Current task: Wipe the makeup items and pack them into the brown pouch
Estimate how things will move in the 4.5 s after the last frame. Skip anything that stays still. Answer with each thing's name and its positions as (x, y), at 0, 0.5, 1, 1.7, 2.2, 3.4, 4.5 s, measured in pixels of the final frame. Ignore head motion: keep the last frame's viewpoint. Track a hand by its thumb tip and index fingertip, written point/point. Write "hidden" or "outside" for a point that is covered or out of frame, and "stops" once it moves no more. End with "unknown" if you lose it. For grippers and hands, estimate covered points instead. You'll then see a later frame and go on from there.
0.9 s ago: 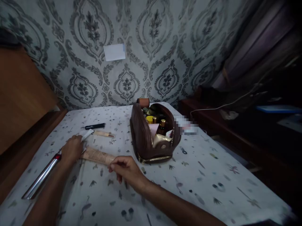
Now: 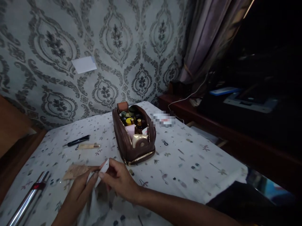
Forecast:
white wipe: (96, 191) (99, 195) (108, 194) (93, 192) (94, 184) (105, 175) (96, 169)
small white tube with black cap: (102, 171) (104, 167) (106, 163) (97, 178) (102, 170) (111, 152) (104, 155)
left hand: (99, 173)/(105, 168) (101, 159)/(106, 160) (107, 165)/(106, 153) (86, 159)/(92, 167) (80, 158)/(90, 157) (104, 168)/(103, 153) (99, 163)/(103, 162)
right hand: (97, 175)/(101, 173) (98, 172)/(106, 171) (100, 166)/(108, 169) (96, 185)/(94, 178) (95, 179)/(98, 169) (103, 159)/(103, 164) (99, 171)/(97, 157)

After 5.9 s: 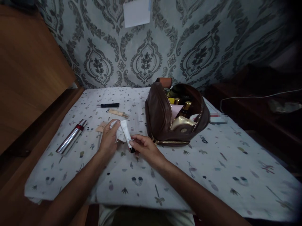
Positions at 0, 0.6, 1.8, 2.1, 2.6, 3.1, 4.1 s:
white wipe: (118, 131) (126, 136) (130, 139) (128, 138) (120, 130) (124, 135) (119, 133)
small white tube with black cap: (127, 135) (133, 131) (133, 122) (131, 123) (129, 130) (131, 128) (126, 127)
left hand: (123, 120)/(120, 124) (131, 126)/(130, 128) (139, 135)/(138, 133) (135, 131)/(134, 130) (125, 121)/(124, 121) (130, 126)/(130, 126) (125, 125)/(124, 123)
right hand: (128, 142)/(125, 139) (132, 141)/(134, 142) (136, 138)/(134, 137) (136, 140)/(132, 137) (132, 143)/(130, 142) (133, 142)/(135, 140) (133, 137)/(133, 146)

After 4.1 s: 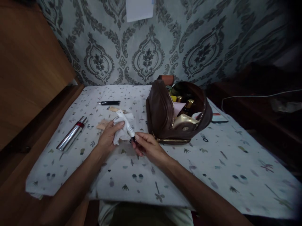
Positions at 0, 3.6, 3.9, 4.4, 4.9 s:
white wipe: (120, 130) hidden (140, 149) (112, 120) (110, 120)
small white tube with black cap: (127, 125) (200, 115) (196, 115) stops
slim cream tube with silver cap: (115, 109) (115, 109) (115, 109) (115, 109) (121, 111)
right hand: (134, 135)/(134, 144) (223, 107)/(207, 110) (181, 143)/(174, 149) (127, 122)/(125, 117) (126, 115)/(124, 114)

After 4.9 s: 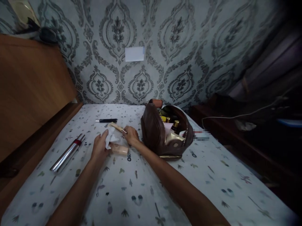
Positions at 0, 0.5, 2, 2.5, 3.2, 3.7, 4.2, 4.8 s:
white wipe: (110, 137) (123, 149) (118, 145) (125, 151) (116, 141) (122, 152) (128, 152) (123, 165)
slim cream tube with silver cap: (118, 128) (118, 130) (118, 139) (120, 135) (118, 146) (118, 130) (137, 145) (139, 143)
left hand: (110, 129)/(108, 132) (127, 137)/(125, 138) (113, 129)/(122, 137) (127, 139)/(126, 141) (112, 127)/(116, 135) (126, 140)/(125, 142) (134, 152)/(129, 154) (133, 159)/(136, 153)
right hand: (124, 132)/(122, 132) (124, 144)/(122, 142) (124, 152)/(122, 153) (126, 149)/(124, 149) (123, 153)/(118, 159) (128, 147)/(125, 156) (133, 145)/(135, 146) (140, 142)/(138, 140)

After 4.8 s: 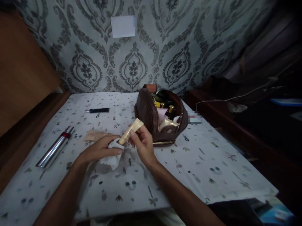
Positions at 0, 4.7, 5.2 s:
slim cream tube with silver cap: (131, 131) (164, 118) (164, 118)
right hand: (129, 130)/(129, 128) (179, 108)/(167, 108) (178, 110)/(170, 105)

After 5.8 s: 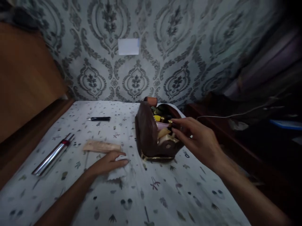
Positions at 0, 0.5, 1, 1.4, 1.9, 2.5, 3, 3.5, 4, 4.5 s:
white wipe: (118, 168) (107, 152) (97, 141) (96, 140) (100, 138) (104, 145) (113, 156) (123, 164) (116, 170) hidden
black tube with silver cap: (99, 119) (99, 119) (99, 119) (97, 118) (98, 135) (107, 150) (103, 130) (133, 148) (133, 145) (125, 144)
left hand: (127, 161)/(127, 160) (109, 141)/(111, 147) (99, 131)/(99, 137) (97, 129)/(100, 132) (95, 129)/(102, 133) (105, 129)/(109, 136) (117, 142)/(113, 141) (132, 161)/(127, 157) (118, 154)/(113, 151) unknown
right hand: (170, 130)/(166, 123) (114, 143)/(112, 143) (105, 128)/(103, 126) (98, 123)/(99, 120) (104, 138)/(102, 139) (116, 159)/(111, 155) (121, 149)/(121, 146) (148, 144)/(141, 145) (134, 152)/(127, 140) (124, 161)/(121, 153)

